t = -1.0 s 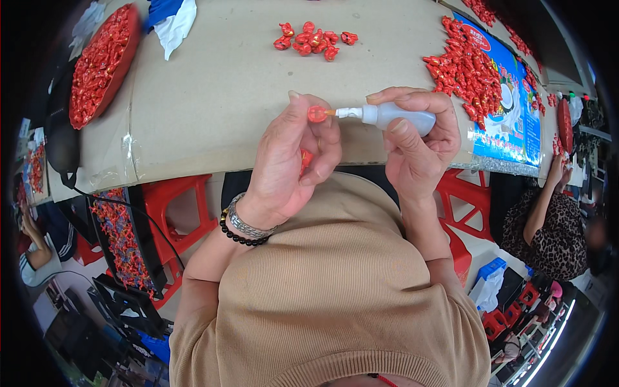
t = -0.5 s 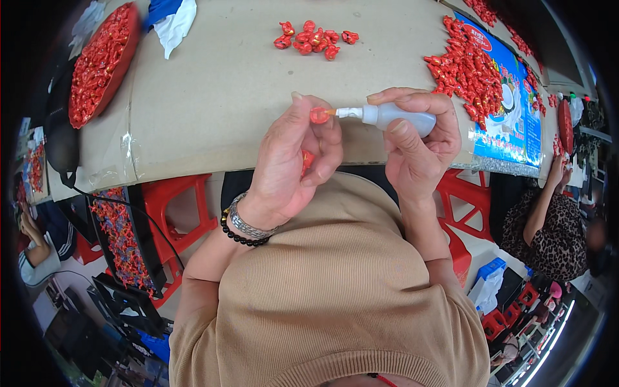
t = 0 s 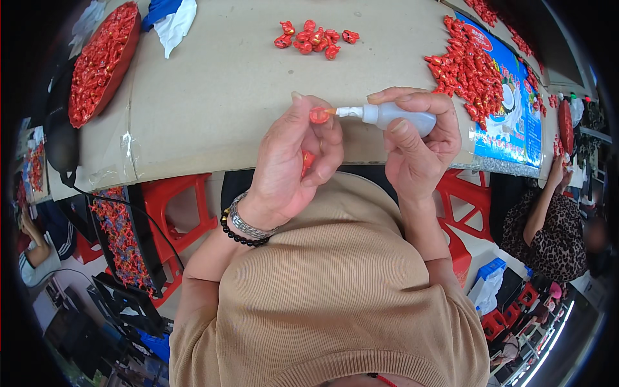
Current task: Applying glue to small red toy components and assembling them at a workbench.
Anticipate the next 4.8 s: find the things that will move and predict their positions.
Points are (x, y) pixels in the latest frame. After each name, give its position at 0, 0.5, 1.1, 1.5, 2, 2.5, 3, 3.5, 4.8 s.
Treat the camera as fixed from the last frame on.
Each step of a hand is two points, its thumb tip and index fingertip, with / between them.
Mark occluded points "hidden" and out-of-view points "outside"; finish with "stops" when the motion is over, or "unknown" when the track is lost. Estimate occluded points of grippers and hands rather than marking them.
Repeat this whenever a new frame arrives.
small white glue bottle with needle tip: (395, 118) (403, 114) (403, 114) (402, 114) (400, 44) (371, 32) (408, 96) (399, 105) (382, 120)
small round red toy cap: (315, 108) (315, 105) (316, 107) (313, 106) (313, 100) (315, 96) (328, 101) (334, 106) (336, 117)
red toy piece with gold detail: (350, 37) (350, 37) (350, 37) (350, 37) (350, 37) (356, 37) (359, 97) (349, 101) (341, 115)
small red toy component: (303, 158) (302, 157) (300, 158) (298, 156) (292, 153) (292, 153) (300, 153) hidden hidden
right hand: (393, 119)/(408, 102) (410, 118)/(421, 101) (409, 118)/(420, 101) (410, 117)/(421, 99) (382, 55)/(389, 32) (359, 44)/(365, 32) (360, 102)/(357, 83) (348, 115)/(355, 92) (339, 126)/(348, 112)

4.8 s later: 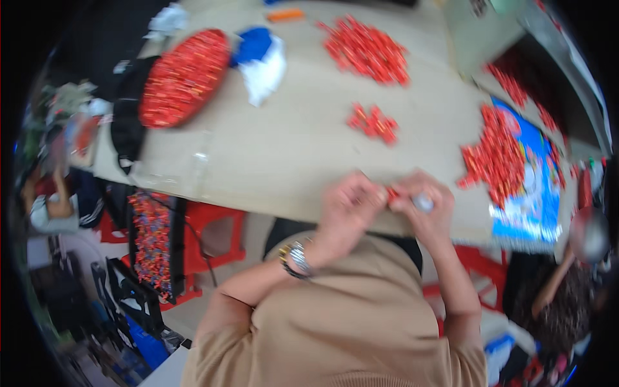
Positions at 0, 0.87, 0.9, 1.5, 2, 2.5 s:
small white glue bottle with needle tip: (423, 202) (433, 187) (433, 186) (438, 183) (437, 183) (415, 199)
small round red toy cap: (388, 194) (400, 183) (400, 181) (407, 178) (406, 177) (381, 189)
red toy piece with gold detail: (394, 195) (403, 188) (403, 187) (406, 187) (406, 187) (390, 191)
left hand: (383, 190)/(380, 198) (391, 180)/(389, 186) (392, 181)/(389, 186) (397, 178)/(392, 184) (395, 179)/(391, 186) (373, 191)/(376, 192)
right hand: (389, 201)/(398, 191) (401, 186)/(408, 183) (402, 185)/(409, 182) (408, 179)/(415, 176) (407, 182)/(413, 176) (386, 198)/(393, 187)

